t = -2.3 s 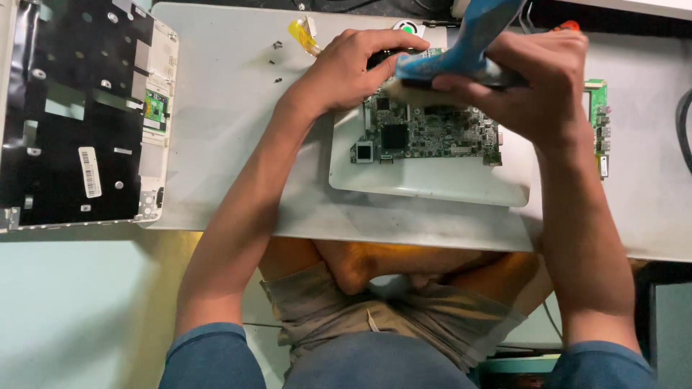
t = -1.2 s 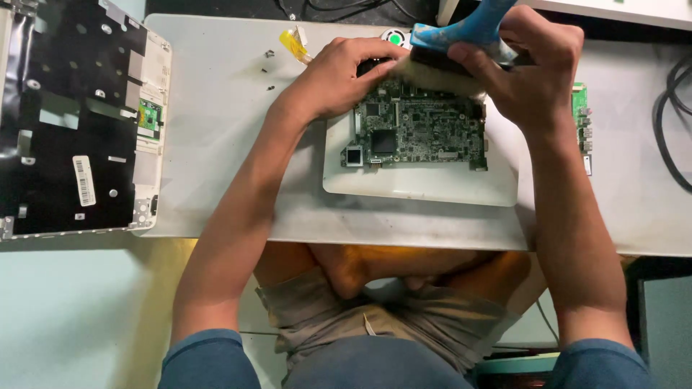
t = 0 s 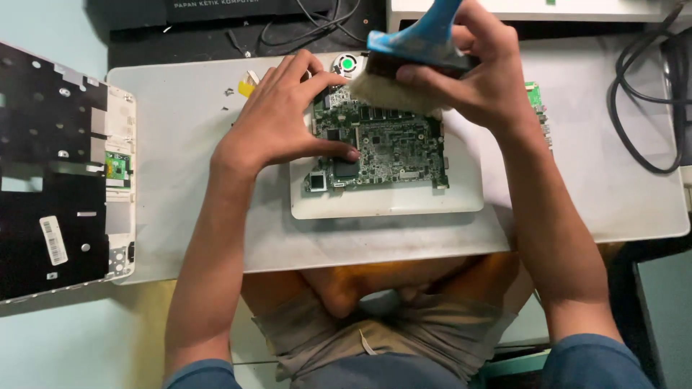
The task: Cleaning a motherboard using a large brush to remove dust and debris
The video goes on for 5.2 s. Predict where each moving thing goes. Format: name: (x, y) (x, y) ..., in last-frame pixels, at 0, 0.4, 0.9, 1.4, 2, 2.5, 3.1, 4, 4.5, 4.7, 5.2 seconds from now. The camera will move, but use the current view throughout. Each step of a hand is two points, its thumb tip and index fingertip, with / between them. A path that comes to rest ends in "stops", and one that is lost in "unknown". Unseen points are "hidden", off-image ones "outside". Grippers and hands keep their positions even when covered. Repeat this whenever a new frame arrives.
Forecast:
large blue-handled brush: (422, 45) (410, 64) (415, 53) (422, 35) (419, 51) (442, 31) (444, 47) (437, 40) (441, 29) (441, 37) (435, 33)
left hand: (359, 161)/(348, 80) (357, 158)/(350, 65) (354, 148)/(354, 78) (350, 139)/(348, 67) (351, 137)/(357, 76) (352, 139)/(356, 78) (351, 138)/(355, 77) (363, 111)/(358, 89) stops
right hand: (398, 73)/(422, 31) (388, 91)/(408, 55) (395, 80)/(415, 47) (402, 57)/(428, 19) (397, 77)/(422, 45) (425, 54)/(450, 10) (421, 77)/(442, 46) (413, 68)/(441, 32) (423, 48)/(452, 15) (419, 60)/(442, 24) (415, 54)/(441, 14)

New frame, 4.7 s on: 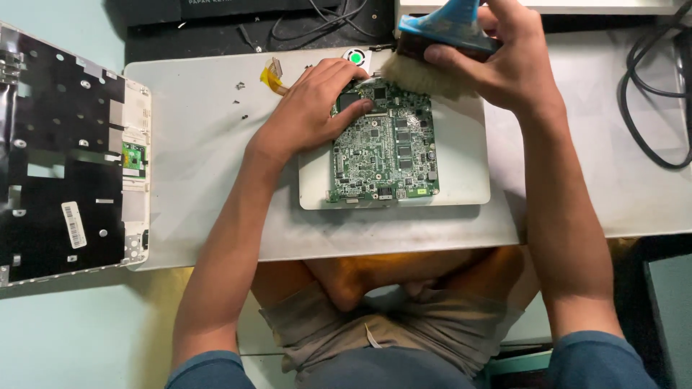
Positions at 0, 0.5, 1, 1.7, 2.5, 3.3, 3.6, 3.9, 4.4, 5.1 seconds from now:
large blue-handled brush: (450, 29) (444, 25) (449, 29) (430, 47) (456, 81) (437, 75) (436, 84) (461, 129) (446, 131) (471, 153)
right hand: (427, 52)/(451, 16) (423, 47)/(450, 7) (428, 48)/(451, 6) (409, 66)/(429, 41) (448, 109)/(455, 78) (420, 109)/(421, 78) (418, 116)/(419, 86) (441, 159)/(444, 137) (413, 156)/(425, 132) (442, 181)/(459, 156)

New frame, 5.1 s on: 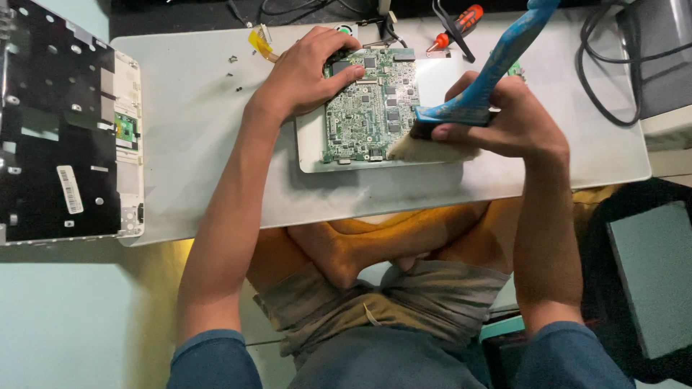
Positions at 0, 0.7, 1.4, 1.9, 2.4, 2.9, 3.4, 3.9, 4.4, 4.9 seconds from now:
large blue-handled brush: (463, 108) (476, 114) (449, 122) (468, 78) (459, 47) (450, 17) (435, 20) (446, 10) (437, 5) (454, 3)
right hand: (438, 137)/(452, 113) (440, 135)/(467, 108) (416, 146)/(439, 115) (437, 90)/(463, 69) unknown

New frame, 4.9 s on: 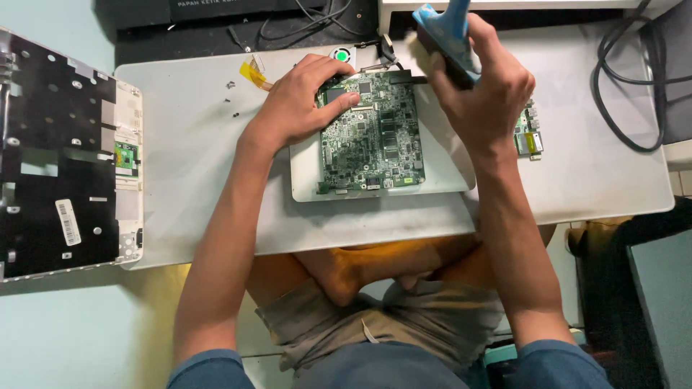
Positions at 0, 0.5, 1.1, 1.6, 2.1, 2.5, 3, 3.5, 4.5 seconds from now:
large blue-handled brush: (448, 39) (442, 41) (406, 25) (415, 35) (420, 24) (414, 36) (438, 24) (431, 47) (433, 74)
right hand: (435, 50)/(454, 24) (429, 63)/(445, 29) (395, 52)/(396, 23) (398, 54)/(433, 37) (402, 43)/(428, 27) (398, 57)/(411, 35) (418, 47)/(432, 22) (407, 72)/(431, 46) (413, 94)/(429, 74)

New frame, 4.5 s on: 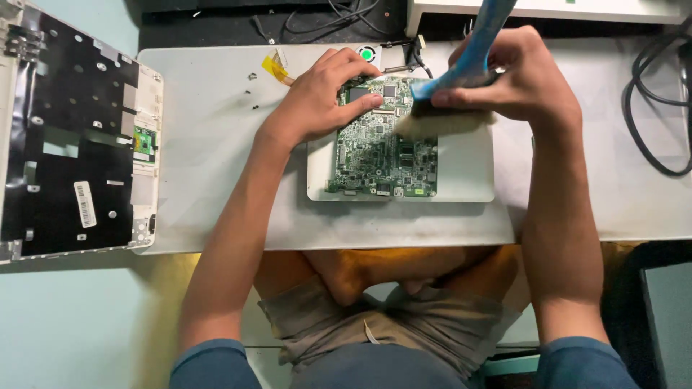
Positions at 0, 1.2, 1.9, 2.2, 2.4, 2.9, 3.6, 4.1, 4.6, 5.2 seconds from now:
large blue-handled brush: (460, 81) (473, 56) (380, 27) (433, 30) (465, 38) (428, 46) (446, 39) (459, 27) (467, 36) (473, 51)
left hand: (380, 101)/(379, 78) (384, 104)/(371, 44) (385, 104)/(354, 29) (386, 104)/(357, 16) (385, 102)/(373, 70) (386, 101)/(374, 70) (382, 101)/(372, 74) stops
right hand: (437, 100)/(455, 81) (441, 71)/(470, 46) (352, 47)/(399, 32) (405, 45)/(433, 20) (436, 55)/(458, 33) (399, 59)/(427, 39) (419, 49)/(441, 39) (431, 34)/(455, 32) (440, 48)/(474, 50) (448, 68)/(470, 61)

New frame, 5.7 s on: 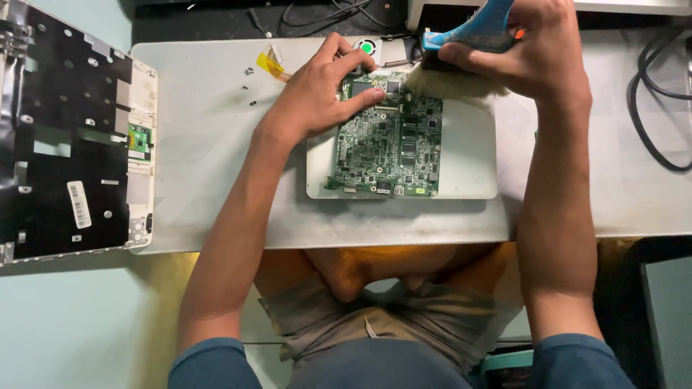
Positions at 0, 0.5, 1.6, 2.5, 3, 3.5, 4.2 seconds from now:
large blue-handled brush: (474, 38) (456, 74) (473, 45) (473, 18) (470, 16) (453, 18) (467, 16)
right hand: (442, 52)/(464, 39) (431, 89)/(459, 78) (442, 70)/(485, 49) (448, 12)/(508, 29) (430, 32)/(504, 4) (418, 37)/(490, 3) (431, 30)/(499, 4)

